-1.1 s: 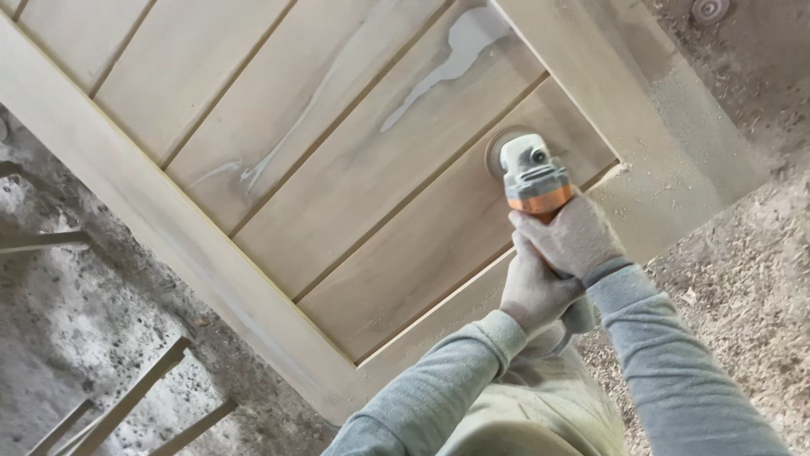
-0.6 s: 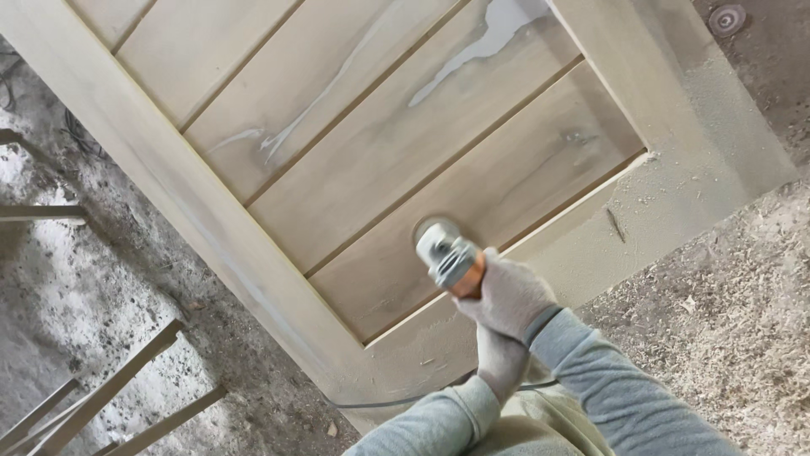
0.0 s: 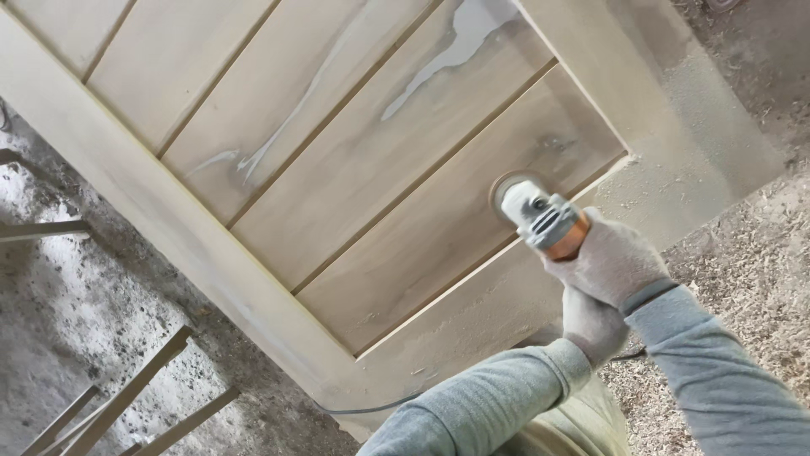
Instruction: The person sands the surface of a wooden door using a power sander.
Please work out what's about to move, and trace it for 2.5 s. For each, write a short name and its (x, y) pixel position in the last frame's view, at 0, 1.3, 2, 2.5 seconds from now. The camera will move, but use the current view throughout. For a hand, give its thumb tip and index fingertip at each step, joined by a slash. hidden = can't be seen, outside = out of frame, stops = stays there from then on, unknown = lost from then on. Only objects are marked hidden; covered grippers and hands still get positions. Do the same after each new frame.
orange and grey power sander: (554, 229) (594, 184) (497, 241) (584, 164)
left hand: (634, 283)/(629, 278) (646, 281)/(586, 228) (568, 312)/(546, 288) (634, 254)/(577, 212)
right hand: (546, 264)/(575, 237) (563, 211)/(593, 204) (488, 274)/(517, 248) (554, 193)/(582, 180)

